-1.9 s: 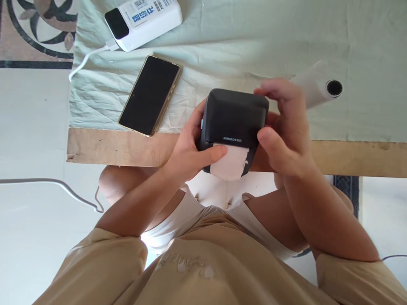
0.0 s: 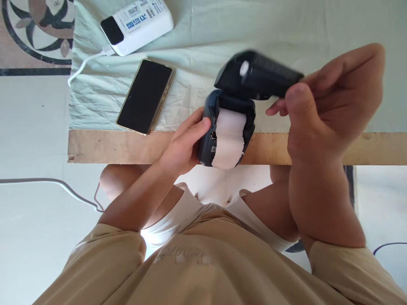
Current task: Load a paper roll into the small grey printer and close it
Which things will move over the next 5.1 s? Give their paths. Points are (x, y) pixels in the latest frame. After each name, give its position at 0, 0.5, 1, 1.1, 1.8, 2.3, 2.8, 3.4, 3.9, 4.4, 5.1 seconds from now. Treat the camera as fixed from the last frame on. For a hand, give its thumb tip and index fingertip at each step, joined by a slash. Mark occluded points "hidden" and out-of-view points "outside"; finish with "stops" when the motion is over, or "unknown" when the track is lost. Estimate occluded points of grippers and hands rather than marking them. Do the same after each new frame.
small grey printer: (229, 125) (228, 127) (210, 114) (210, 115) (214, 115) (218, 117) (217, 116) (218, 117) (225, 121) (225, 123) hidden
short thick paper roll with small core: (231, 125) (234, 130) (290, 84) (279, 93) (264, 100) stops
long thin paper roll with wide black core: (302, 85) (302, 85) (302, 85) (302, 85) (302, 85) (338, 53) (312, 80) (312, 83) (336, 74) (238, 111) (223, 125)
left hand: (209, 109)/(223, 114) (221, 115)/(227, 120) (183, 100)/(198, 106) (178, 100)/(196, 103) (187, 99)/(205, 112) (182, 99)/(211, 101) (190, 100)/(212, 112) (192, 100)/(212, 112) (210, 109)/(214, 114) (220, 121)/(217, 110) unknown
right hand: (226, 137)/(227, 96) (238, 135)/(235, 131) (280, 87)/(270, 84) (258, 96)/(259, 93) (305, 88)/(321, 63) (319, 83)/(357, 36) (313, 74)/(312, 69) (311, 76)/(322, 58) (307, 89)/(367, 23) (247, 122)/(230, 117) (226, 147)/(223, 152)

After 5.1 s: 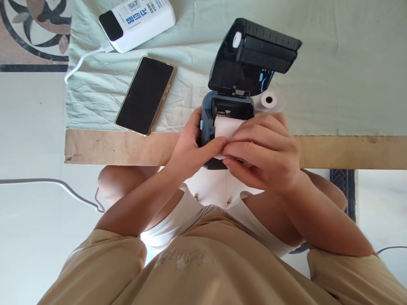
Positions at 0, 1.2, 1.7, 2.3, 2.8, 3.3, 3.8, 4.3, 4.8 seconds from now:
right hand: (231, 151)/(227, 156) (230, 145)/(240, 94) (238, 151)/(237, 94) (244, 144)/(237, 91) (242, 144)/(241, 93) (242, 150)/(241, 96) (240, 152)/(246, 100) (236, 138)/(244, 95) (222, 160)/(251, 100)

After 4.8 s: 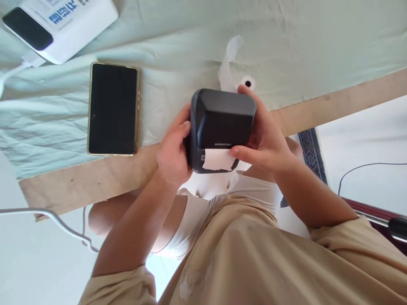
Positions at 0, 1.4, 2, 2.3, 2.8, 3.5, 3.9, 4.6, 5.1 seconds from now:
small grey printer: (221, 128) (218, 112) (204, 113) (200, 109) (198, 108) (200, 111) (202, 110) (204, 113) (199, 113)
short thick paper roll with small core: (247, 85) (247, 85) (247, 85) (244, 84) (258, 85) (254, 98) (263, 98) (221, 91) (204, 109)
long thin paper roll with wide black core: hidden (345, 68) (278, 72) stops
left hand: (192, 111)/(203, 121) (210, 113)/(206, 97) (192, 114)/(191, 100) (183, 109)/(190, 99) (183, 103)/(189, 96) (188, 106)/(191, 102) (190, 107)/(192, 99) (199, 109)/(197, 99) (191, 105)/(192, 103)
right hand: (227, 153)/(231, 87) (318, 80)/(325, 43) (272, 87)/(289, 57) (239, 102)/(239, 68) (265, 73)/(262, 78) (258, 89)/(258, 91) (263, 91)/(259, 91) (231, 105)/(196, 78) (227, 112)/(215, 122)

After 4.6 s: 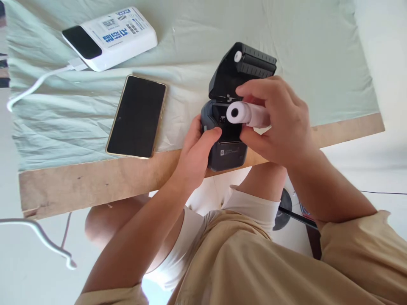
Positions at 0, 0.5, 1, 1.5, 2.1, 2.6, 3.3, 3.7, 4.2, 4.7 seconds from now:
short thick paper roll with small core: (245, 114) (228, 125) (227, 127) hidden hidden hidden (230, 125) (307, 103) (247, 105) (252, 105)
left hand: (221, 125)/(218, 117) (216, 121)/(215, 120) (229, 137)/(212, 118) (230, 134)/(210, 112) (213, 110)/(224, 121) (204, 112)/(215, 120) (223, 118)/(225, 117) (215, 114)/(219, 119) (209, 112)/(215, 115) (211, 113)/(218, 116)
right hand: (248, 125)/(233, 103) (244, 130)/(236, 137) (258, 119)/(259, 88) (230, 137)/(231, 122) (244, 145)/(240, 98) unknown

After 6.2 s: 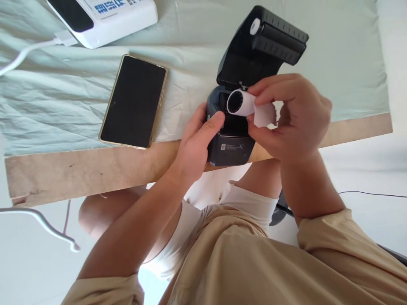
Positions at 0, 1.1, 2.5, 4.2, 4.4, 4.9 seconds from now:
small grey printer: (231, 122) (230, 116) (232, 120) (233, 119) (230, 114) (231, 114)
long thin paper roll with wide black core: (247, 103) (235, 120) hidden (274, 106) (310, 99) (291, 100)
left hand: (224, 102)/(230, 109) (236, 128)/(215, 98) (211, 98)/(221, 99) (220, 101)/(226, 101) (206, 98)/(217, 105) (206, 96)/(219, 102)
right hand: (245, 117)/(244, 107) (288, 72)/(271, 45) (248, 131)/(262, 92) (262, 123)/(279, 91) (296, 95)/(298, 96) (286, 103)/(306, 83)

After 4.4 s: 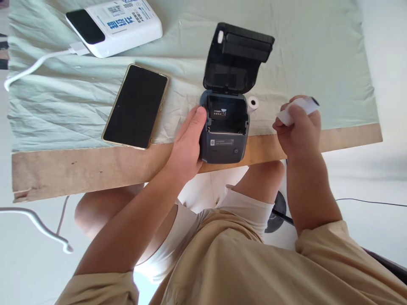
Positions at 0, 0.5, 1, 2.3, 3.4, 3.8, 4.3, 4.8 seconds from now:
small grey printer: (225, 120) (226, 120) (220, 120) (229, 127) (227, 123) (229, 125) stops
short thick paper roll with small core: (252, 104) (252, 104) (255, 100) (278, 105) (230, 126) hidden hidden hidden
long thin paper roll with wide black core: (299, 109) (280, 110) stops
left hand: (204, 106)/(213, 112) (203, 104)/(215, 109) (196, 104)/(212, 109) (228, 124)/(220, 107) (230, 136)/(217, 107) (228, 125)/(218, 108) (236, 119)/(228, 113) (204, 95)/(220, 109)
right hand: (286, 105)/(289, 106) (277, 112)/(294, 95) (241, 109)/(252, 86) (259, 120)/(272, 80) (291, 66)/(293, 36) (244, 125)/(245, 94) (241, 131)/(241, 98) (247, 130)/(238, 92)

